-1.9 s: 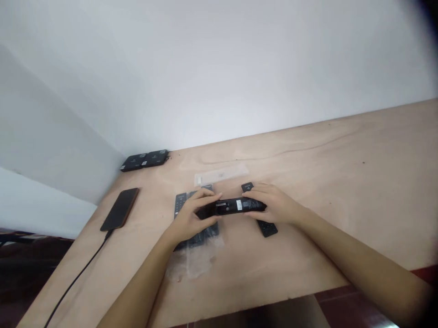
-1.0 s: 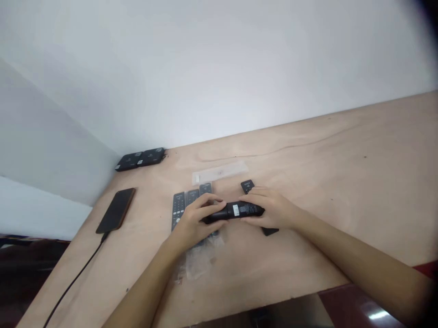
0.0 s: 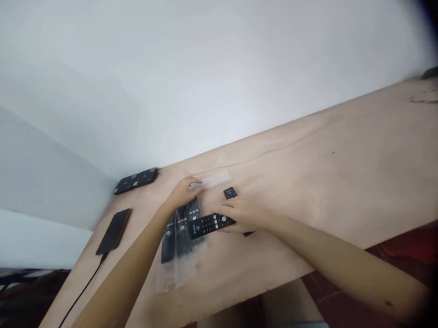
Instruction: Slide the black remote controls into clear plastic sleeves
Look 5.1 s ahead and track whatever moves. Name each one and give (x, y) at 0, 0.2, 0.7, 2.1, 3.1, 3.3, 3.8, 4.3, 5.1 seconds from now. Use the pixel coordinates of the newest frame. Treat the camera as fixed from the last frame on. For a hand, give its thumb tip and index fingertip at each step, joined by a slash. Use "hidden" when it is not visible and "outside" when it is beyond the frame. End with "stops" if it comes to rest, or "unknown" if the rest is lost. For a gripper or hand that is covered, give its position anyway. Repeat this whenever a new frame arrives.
black remote control: (214, 223) (212, 222) (212, 221) (275, 259) (264, 271) stops
clear plastic sleeve: (209, 180) (213, 180) (212, 180) (185, 299) (191, 296) (190, 290) (189, 295) (187, 304) (190, 299)
left hand: (206, 187)/(203, 184) (210, 186)/(208, 188) (199, 175)/(198, 178) (231, 294)/(230, 311) (231, 287)/(238, 283) (231, 291)/(238, 290) (240, 298)/(240, 275) (238, 294)/(238, 274) (238, 292)/(237, 270)
right hand: (218, 228)/(213, 213) (217, 228)/(212, 213) (216, 229)/(211, 212) (287, 266)/(259, 247) (274, 282)/(249, 263) (274, 283)/(253, 263) (275, 277)/(250, 266) (278, 273)/(250, 261) (279, 276)/(250, 263)

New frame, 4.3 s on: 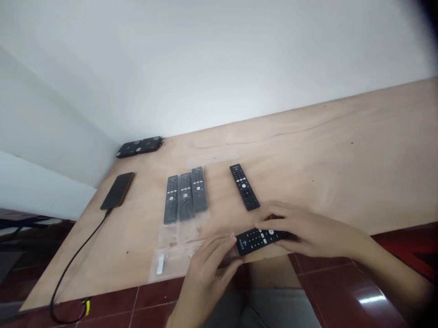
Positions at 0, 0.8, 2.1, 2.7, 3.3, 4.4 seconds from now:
black remote control: (264, 239) (263, 240) (251, 243) (244, 244) (215, 249) (228, 215)
clear plastic sleeve: (190, 258) (192, 254) (195, 258) (197, 257) (209, 251) (232, 219)
left hand: (236, 257)/(239, 240) (237, 256)/(239, 237) (241, 256)/(248, 238) (235, 255)/(238, 237) (243, 245)/(256, 227) (227, 212)/(232, 209)
right hand: (279, 244)/(253, 231) (279, 246)/(253, 232) (261, 252)/(243, 229) (274, 239)/(269, 208) (250, 241)/(244, 218) (241, 238)/(246, 256)

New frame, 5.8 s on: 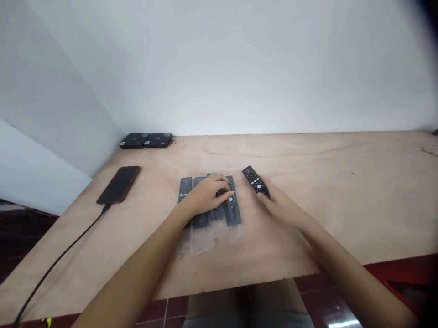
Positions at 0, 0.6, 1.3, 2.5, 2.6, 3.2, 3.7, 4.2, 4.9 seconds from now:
black remote control: (258, 185) (236, 198) (239, 193) (242, 186) (242, 192) (245, 190) (244, 193) (243, 190) (246, 187)
black battery cover: hidden hidden hidden hidden hidden (229, 189) (227, 191) (226, 188) (219, 182)
left hand: (232, 192)/(231, 194) (226, 186)/(226, 185) (227, 201)/(229, 187) (231, 193)/(231, 182) (233, 197)/(234, 186) (236, 191)/(232, 184) (238, 193)/(236, 187) (236, 188)/(233, 181) (224, 192)/(225, 177)
right hand: (259, 192)/(253, 173) (247, 203)/(236, 192) (252, 197)/(242, 186) (269, 179)/(253, 185) (264, 185)/(251, 188) (257, 187)/(245, 185) (254, 192)/(245, 191) (251, 199)/(244, 182) (255, 194)/(247, 179)

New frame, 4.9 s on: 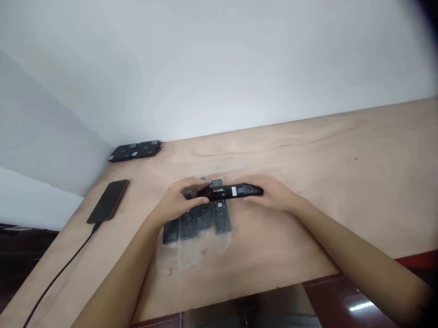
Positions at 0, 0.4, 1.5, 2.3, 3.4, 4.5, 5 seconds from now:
black remote control: (234, 191) (237, 188) (235, 192) (231, 198) (237, 196) (261, 196) (298, 254)
clear plastic sleeve: (214, 168) (214, 168) (214, 168) (214, 168) (220, 169) (193, 231) (207, 277)
black battery cover: (203, 190) (197, 190) (199, 195) (210, 203) hidden hidden hidden
left hand: (209, 200)/(209, 184) (198, 200)/(200, 180) (208, 202)/(211, 183) (217, 205)/(228, 192) (214, 169)/(219, 172) (177, 253)/(187, 255) (220, 295)/(234, 295)
right hand: (243, 199)/(232, 183) (246, 195)/(236, 180) (245, 200)/(234, 183) (242, 204)/(232, 189) (238, 204)/(229, 189) (260, 205)/(245, 191) (303, 268)/(279, 246)

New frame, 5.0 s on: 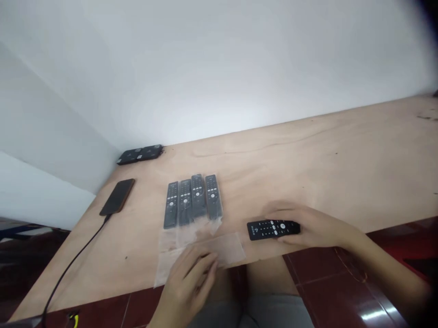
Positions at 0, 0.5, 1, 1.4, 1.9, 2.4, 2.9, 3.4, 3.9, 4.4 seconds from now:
black remote control: (274, 229) (272, 237) (272, 241) (268, 240) (258, 241) (258, 242) (254, 243) (254, 239) (224, 248) (240, 244)
clear plastic sleeve: (201, 257) (199, 262) (200, 260) (201, 265) (198, 254) (193, 261) (199, 260) (201, 266) (214, 254) (233, 246)
left hand: (210, 264)/(220, 261) (240, 242)/(239, 240) (239, 237)/(242, 240) (241, 250)/(251, 238) (240, 253)/(252, 236) (235, 255)/(241, 236) (248, 251)/(253, 234) (241, 250)/(248, 233) (252, 243)/(262, 224) (259, 246)/(261, 228)
right hand: (278, 240)/(259, 223) (287, 243)/(261, 233) (284, 250)/(258, 232) (279, 250)/(255, 231) (267, 249)/(247, 234) (267, 250)/(247, 232) (259, 254)/(243, 231) (282, 238)/(273, 217) (258, 239)/(254, 217) (271, 226)/(264, 214)

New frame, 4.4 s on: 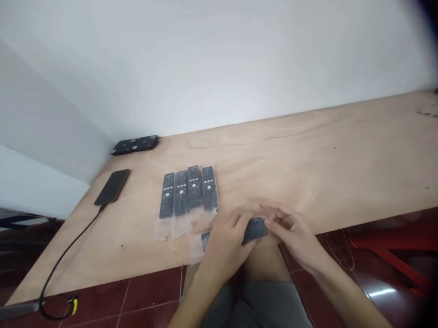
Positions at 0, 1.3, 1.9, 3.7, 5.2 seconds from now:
black remote control: (235, 234) (270, 217) (235, 186) (226, 180) (226, 180)
clear plastic sleeve: (228, 236) (275, 223) (238, 192) (229, 187) (229, 187)
left hand: (253, 236)/(256, 219) (245, 197)/(254, 199) (222, 180)/(229, 177) (128, 180)/(108, 181) unknown
right hand: (265, 217)/(260, 205) (288, 245)/(298, 260) (242, 207)/(251, 215) (261, 137)/(257, 143) (257, 140)/(255, 145)

